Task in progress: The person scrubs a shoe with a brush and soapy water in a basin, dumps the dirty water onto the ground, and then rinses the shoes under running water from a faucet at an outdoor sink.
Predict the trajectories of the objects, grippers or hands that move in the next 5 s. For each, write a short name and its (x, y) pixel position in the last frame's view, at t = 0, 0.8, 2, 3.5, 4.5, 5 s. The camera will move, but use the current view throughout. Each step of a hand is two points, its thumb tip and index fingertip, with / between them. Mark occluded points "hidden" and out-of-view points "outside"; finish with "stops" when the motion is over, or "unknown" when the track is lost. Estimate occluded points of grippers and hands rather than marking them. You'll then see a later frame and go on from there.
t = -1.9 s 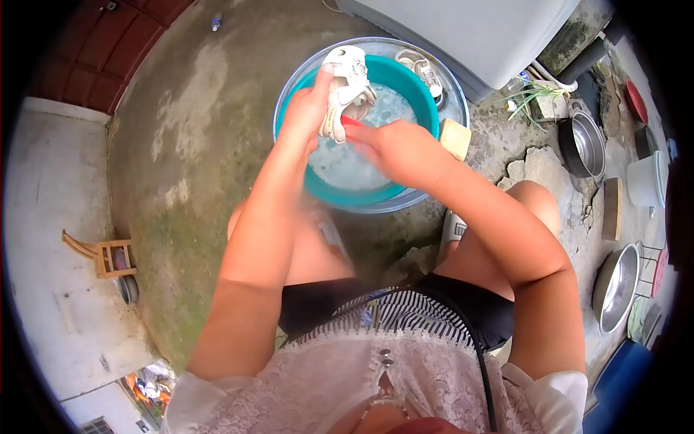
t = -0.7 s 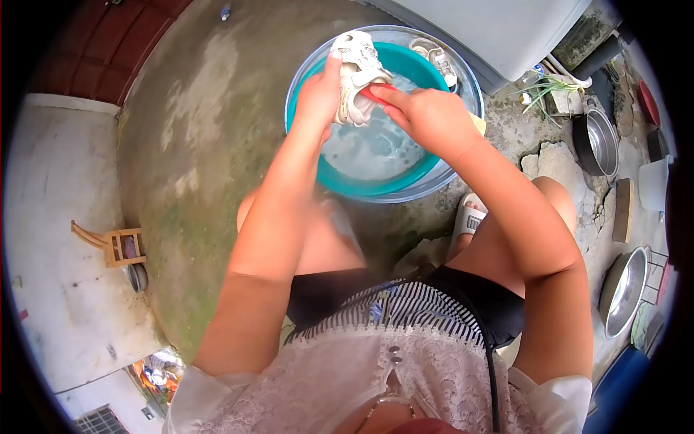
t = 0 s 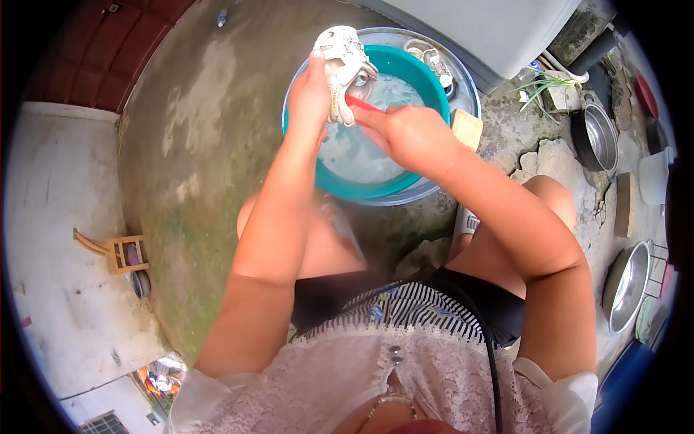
white child's sandal shoe: (344, 69) (345, 64) (339, 58) (335, 66) (345, 70) (331, 52)
red scrubbing brush: (363, 106) (373, 87) (372, 83) (441, 156) (378, 86) (374, 103)
left hand: (320, 50)/(348, 63) (313, 49)/(339, 58) (305, 49)/(331, 49) (323, 58)/(336, 58) (329, 54)/(349, 64) (307, 53)/(337, 50)
right hand: (377, 122)/(362, 102) (377, 113)/(362, 94) (375, 110)/(364, 88) (367, 116)/(351, 94) (392, 108)/(383, 95) (369, 110)/(351, 84)

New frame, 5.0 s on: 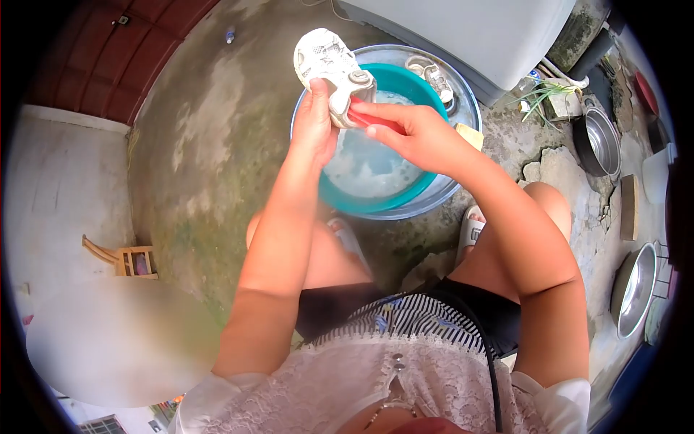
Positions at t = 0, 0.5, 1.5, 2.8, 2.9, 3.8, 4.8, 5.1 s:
white child's sandal shoe: (334, 74) (308, 85) (336, 94) (311, 81) (316, 82) (318, 78) (317, 76) (325, 84)
red scrubbing brush: (374, 122) (377, 113) hidden (461, 141) (461, 138) (493, 126) (478, 138) (471, 143)
pale yellow soap bar: (470, 137) (470, 137) (470, 137) (470, 137) (448, 158) (463, 137) stops
left hand: (311, 75)/(340, 71) (321, 79)/(317, 56) (343, 88)/(341, 73) (323, 86)/(331, 79) (325, 89)/(334, 80) (327, 86)/(335, 77) (328, 86)/(334, 79) (334, 95)/(342, 87)
right hand: (369, 128)/(353, 104) (393, 133)/(365, 105) (361, 127)/(356, 115) (460, 166)/(465, 114) (456, 167)/(464, 123) (475, 120)/(484, 130) (473, 154)/(476, 137) (465, 160)/(471, 137)

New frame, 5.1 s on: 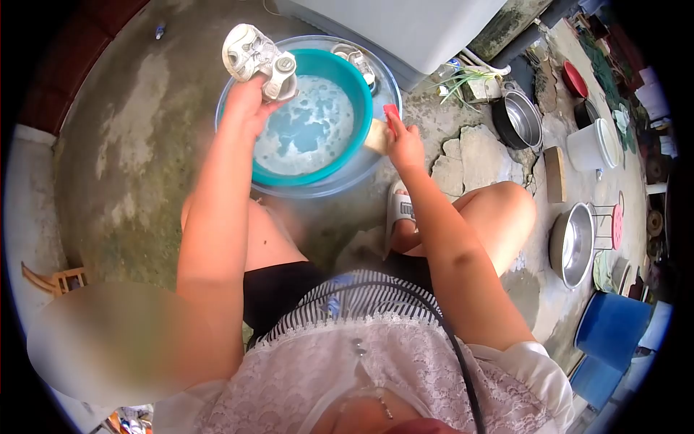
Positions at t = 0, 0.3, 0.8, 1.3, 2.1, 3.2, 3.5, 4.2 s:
white child's sandal shoe: (260, 62) (261, 62) (262, 61) (274, 61) (264, 60) (268, 62) (283, 67) (287, 57)
red scrubbing brush: (393, 117) (389, 116) (396, 95) (303, 77) (313, 61) (313, 113) (300, 98) (286, 54)
right hand: (387, 133)/(392, 113) (379, 141)/(386, 113) (396, 101)/(397, 90) (316, 100)/(307, 90) (330, 82)/(302, 67) (293, 94)/(276, 98) (306, 95)/(297, 89) (306, 81)/(298, 67)

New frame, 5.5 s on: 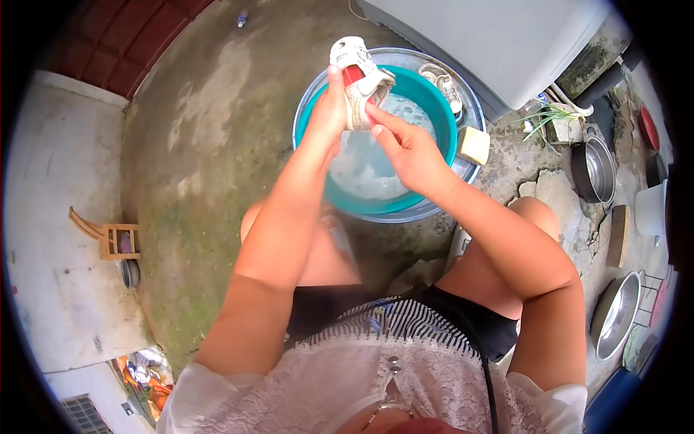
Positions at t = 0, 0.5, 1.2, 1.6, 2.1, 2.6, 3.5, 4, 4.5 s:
white child's sandal shoe: (359, 78) (339, 72) (368, 80) (374, 87) (368, 87) (356, 68) (361, 79) (357, 72) (357, 74)
red scrubbing brush: (362, 93) (365, 116) (394, 109) (373, 131) (375, 126) (390, 143) (371, 122) (386, 149) (387, 103)
left hand: (333, 66)/(366, 78) (300, 56)/(341, 62) (353, 69)/(367, 78) (353, 73)/(364, 81) (348, 74)/(361, 83) (327, 61)/(349, 61) (325, 63)/(351, 68) (316, 61)/(347, 62) (328, 59)/(354, 67)
right hand: (376, 129)/(367, 110) (379, 147)/(365, 124) (413, 135)/(388, 115) (379, 139)/(363, 129) (386, 144)/(368, 123) (381, 133)/(362, 124) (385, 138)/(366, 118) (370, 137)/(352, 132) (396, 125)/(373, 105)

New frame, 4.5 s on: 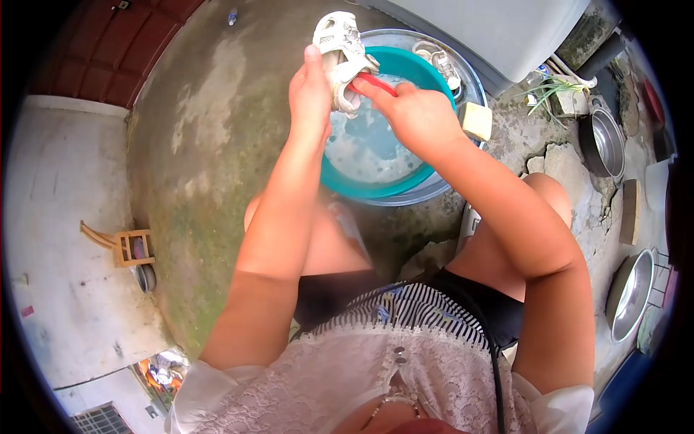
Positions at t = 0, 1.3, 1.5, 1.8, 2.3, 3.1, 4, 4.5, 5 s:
white child's sandal shoe: (342, 58) (347, 58) (336, 62) (328, 53) (343, 54) (370, 56) (374, 103) (375, 96) (347, 83)
red scrubbing brush: (375, 84) (368, 106) (368, 75) (349, 102) (372, 106) (353, 82) (369, 59) (410, 37) (385, 36)
left hand: (309, 45)/(339, 50) (301, 49)/(333, 47) (298, 54)/(329, 51) (284, 55)/(328, 42) (296, 49)/(344, 36) (343, 57)/(365, 68) (360, 67)/(375, 82) (363, 73)/(377, 66) (348, 73)/(355, 80)
right hand: (388, 105)/(361, 87) (369, 113)/(359, 102) (383, 97)/(374, 77) (361, 119)/(344, 98) (381, 120)/(365, 99) (379, 94)/(371, 77) (371, 101)/(373, 89) (389, 55)/(387, 60) (384, 56)/(383, 22)

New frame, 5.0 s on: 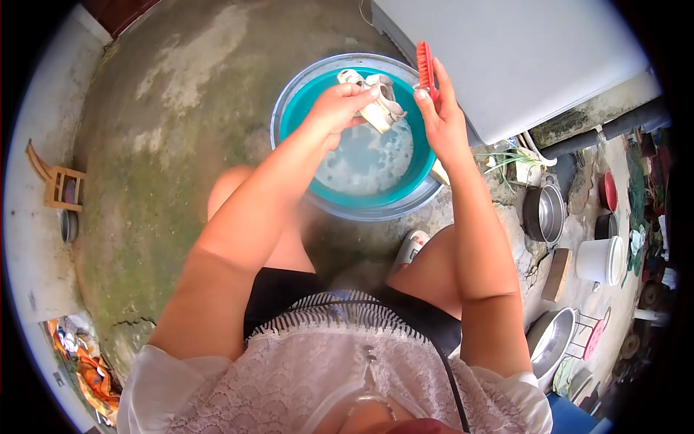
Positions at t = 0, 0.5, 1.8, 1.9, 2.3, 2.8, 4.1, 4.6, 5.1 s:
white child's sandal shoe: (371, 98) (354, 71) (372, 76) (381, 84) (400, 90) (385, 73) hidden (358, 137) (361, 122)
red scrubbing brush: (426, 76) (382, 88) (421, 82) (433, 94) (426, 75) (379, 84) (364, 127) (383, 125) (378, 122)
left hand: (378, 90)/(377, 97) (370, 87)/(372, 84) (388, 95)/(386, 88) (394, 104)/(393, 97) (397, 107)/(391, 85) (377, 88)/(375, 69) (353, 138)/(361, 131) (358, 150)/(365, 149) (352, 152)/(350, 147)
right hand: (418, 91)/(430, 64) (381, 118)/(383, 91) (409, 91)/(408, 91) (406, 92)/(408, 90) (403, 97)/(415, 85) (390, 115)/(387, 83) (361, 138)/(374, 139) (370, 124)/(378, 143) (371, 147)/(389, 137)

